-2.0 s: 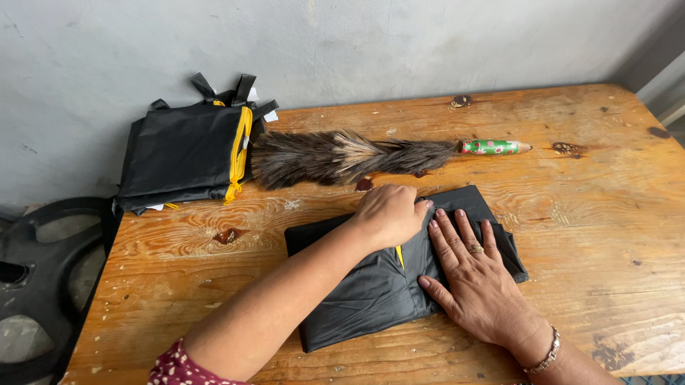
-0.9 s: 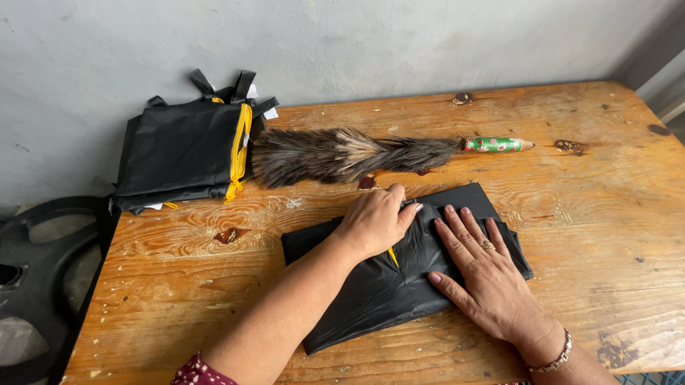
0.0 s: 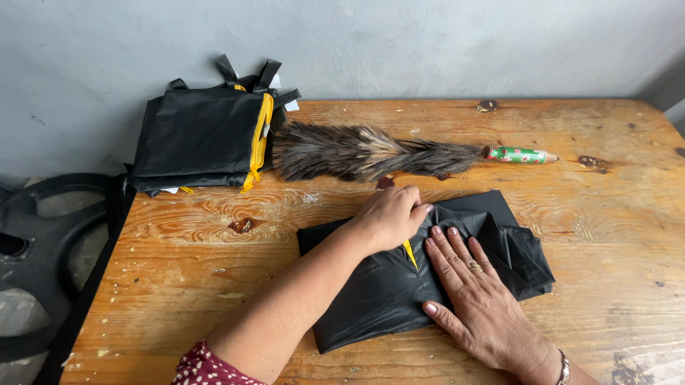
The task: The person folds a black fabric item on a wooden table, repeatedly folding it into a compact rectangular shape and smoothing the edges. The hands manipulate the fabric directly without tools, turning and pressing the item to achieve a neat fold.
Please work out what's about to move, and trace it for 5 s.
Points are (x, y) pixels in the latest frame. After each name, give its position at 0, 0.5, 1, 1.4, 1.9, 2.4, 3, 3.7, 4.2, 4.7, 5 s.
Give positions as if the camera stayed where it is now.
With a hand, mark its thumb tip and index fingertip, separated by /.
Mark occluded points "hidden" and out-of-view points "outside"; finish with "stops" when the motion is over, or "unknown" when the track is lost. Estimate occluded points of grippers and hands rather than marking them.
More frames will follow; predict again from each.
black folded fabric with a yellow stripe: (422, 269) (426, 267) (422, 270) (422, 267) (414, 267) (410, 264) (411, 265) (417, 266) (416, 255) (422, 253) (423, 253)
left hand: (430, 205)/(413, 213) (377, 206)/(358, 220) (397, 207)/(382, 199) (436, 232)/(415, 194) (453, 282)/(426, 194) (458, 280)/(422, 222) (459, 304)/(417, 187) (467, 290)/(433, 203) (432, 325)/(437, 236) (426, 321)/(430, 238) (457, 315)/(420, 226)
right hand: (424, 307)/(426, 245) (420, 309)/(426, 244) (419, 307)/(424, 246) (430, 300)/(429, 242) (516, 248)/(530, 230) (511, 240)/(521, 237) (450, 246)/(439, 203) (422, 215)/(416, 216) (416, 202)/(424, 218) (416, 205)/(430, 215) (414, 204)/(429, 215)

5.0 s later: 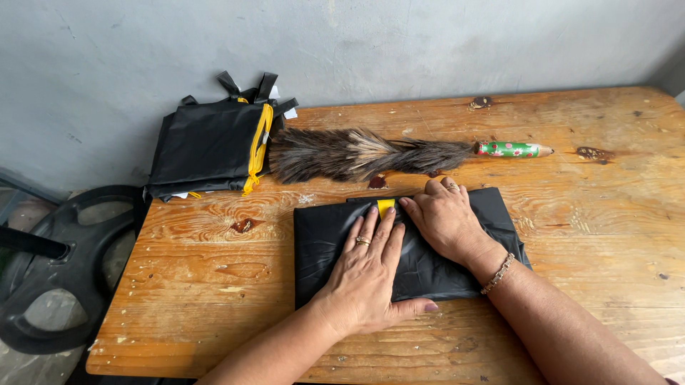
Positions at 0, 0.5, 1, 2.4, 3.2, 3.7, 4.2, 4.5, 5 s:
left hand: (434, 306)/(401, 222) (417, 277)/(360, 206) (416, 277)/(374, 206) (426, 254)/(408, 203) (449, 262)/(406, 196) (449, 261)/(406, 195) (444, 252)/(396, 192) (443, 250)/(397, 189) (426, 237)/(393, 206)
right hand: (403, 203)/(420, 213) (403, 202)/(420, 211) (399, 202)/(423, 212) (379, 244)/(403, 199) (471, 216)/(477, 213) (483, 191)/(516, 228) (488, 204)/(489, 210) (492, 223)/(488, 208) (482, 198)/(507, 221)

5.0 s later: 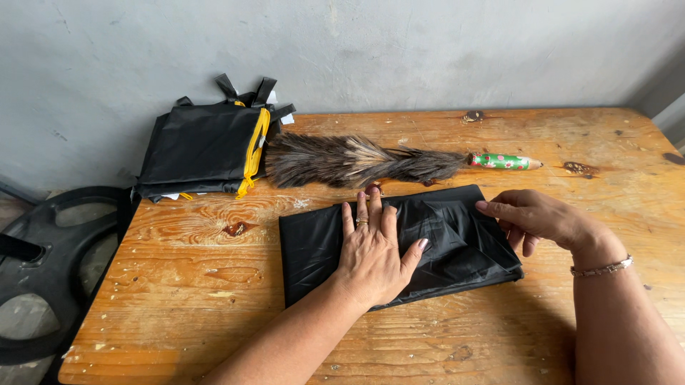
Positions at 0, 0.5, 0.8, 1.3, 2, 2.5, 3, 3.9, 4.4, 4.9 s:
left hand: (424, 244)/(391, 212) (425, 247)/(394, 212) (423, 245)/(392, 212) (421, 246)/(395, 218) (441, 263)/(430, 216) (434, 268)/(425, 214) (429, 270)/(420, 217) (412, 253)/(420, 221) (408, 251)/(411, 212) (402, 243)/(398, 213)
right hand: (478, 207)/(502, 230) (484, 200)/(500, 220) (488, 222)/(479, 213) (492, 233)/(481, 211) (491, 244)/(491, 221) (488, 223)/(479, 216) (483, 216)/(485, 220) (490, 203)/(510, 219) (477, 210)/(496, 220) (476, 216)/(468, 197)

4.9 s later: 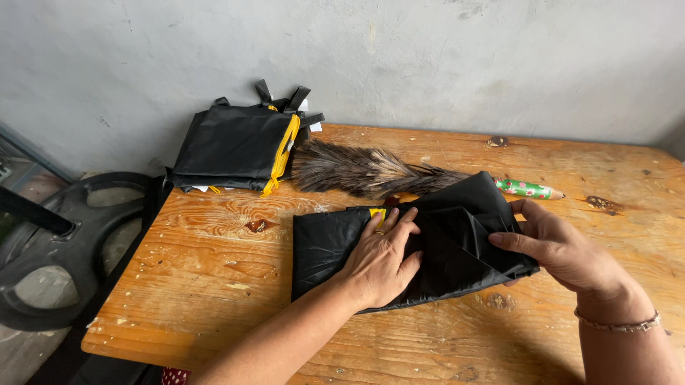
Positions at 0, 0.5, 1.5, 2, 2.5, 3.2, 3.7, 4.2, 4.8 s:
black folded fabric with a yellow stripe: (410, 252) (402, 250) (401, 240) (404, 235) (386, 251) (380, 255) (388, 241) (371, 259) (387, 249)
left hand: (419, 256)/(418, 227) (419, 250)/(416, 217) (403, 256)/(403, 219) (387, 241)/(406, 212) (381, 248)/(390, 246) (384, 294)/(380, 257) (368, 230)/(377, 237) (377, 224)/(384, 236) (373, 232)/(355, 217)
right hand: (495, 237)/(488, 218) (535, 253)/(448, 224) (416, 268)/(423, 233) (415, 276)/(434, 240) (425, 291)/(434, 235) (423, 298)/(434, 233) (412, 275)/(448, 241) (415, 296)/(390, 270) (424, 288)/(432, 245)

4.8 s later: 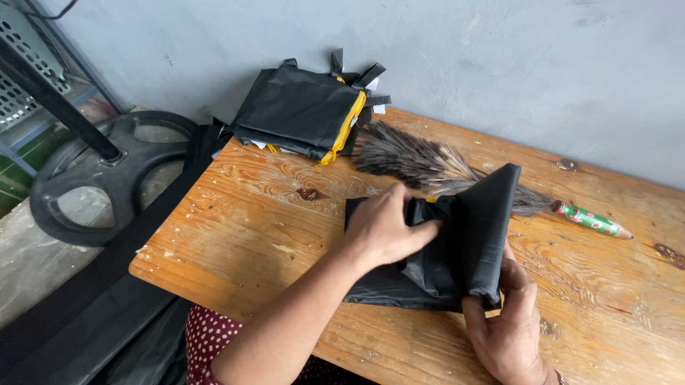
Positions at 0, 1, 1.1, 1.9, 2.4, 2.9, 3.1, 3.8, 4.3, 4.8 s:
black folded fabric with a yellow stripe: (445, 246) (450, 248) (452, 255) (457, 262) (461, 270) (460, 285) (457, 284) (459, 278) (455, 282) (467, 261)
left hand: (439, 225)/(416, 206) (433, 229)/(417, 202) (438, 229)/(414, 206) (435, 183)/(421, 222) (447, 208)/(409, 176) (468, 228)/(477, 191) (484, 253)/(473, 211) (466, 253)/(411, 238) (447, 271)/(443, 230) (446, 208)/(401, 168)
right hand: (475, 294)/(494, 252) (469, 302)/(473, 252) (447, 300)/(440, 261) (404, 315)/(411, 251) (508, 272)/(504, 226) (444, 275)/(468, 228) (446, 273)/(469, 224) (456, 258)/(501, 215) (472, 244)/(513, 204) (524, 228)/(525, 218)

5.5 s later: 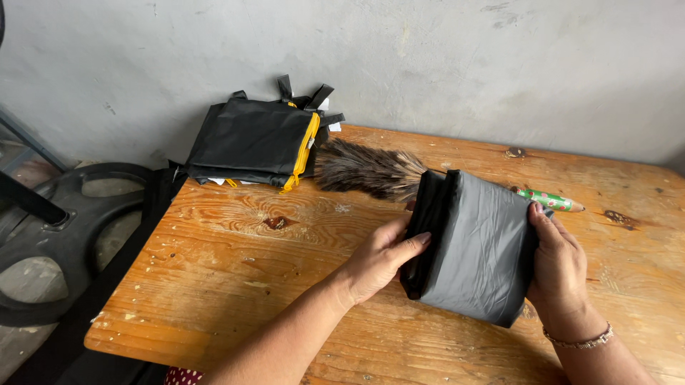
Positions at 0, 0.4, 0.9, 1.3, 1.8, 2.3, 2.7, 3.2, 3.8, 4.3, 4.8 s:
black folded fabric with a yellow stripe: (474, 246) (484, 249) (485, 251) (500, 238) (513, 227) (514, 237) (515, 244) (516, 263) (489, 262) (521, 319) (450, 312)
left hand: (429, 236)/(439, 231) (425, 241)/(444, 220) (451, 257)/(432, 226) (461, 272)/(432, 232) (466, 275)/(436, 237) (450, 262)/(438, 258) (453, 281)/(455, 258) (464, 302)/(457, 298) (447, 249)/(432, 240) (477, 371)/(453, 225) (420, 344)/(412, 297)
right hand: (534, 207)/(527, 210) (544, 205)/(528, 209) (550, 205)/(529, 201) (571, 199)/(570, 227) (595, 195)/(585, 218) (588, 195)/(584, 217) (587, 197)/(587, 211) (571, 202)/(565, 216) (541, 222)/(560, 218) (457, 353)/(463, 317) (467, 357)/(468, 308)

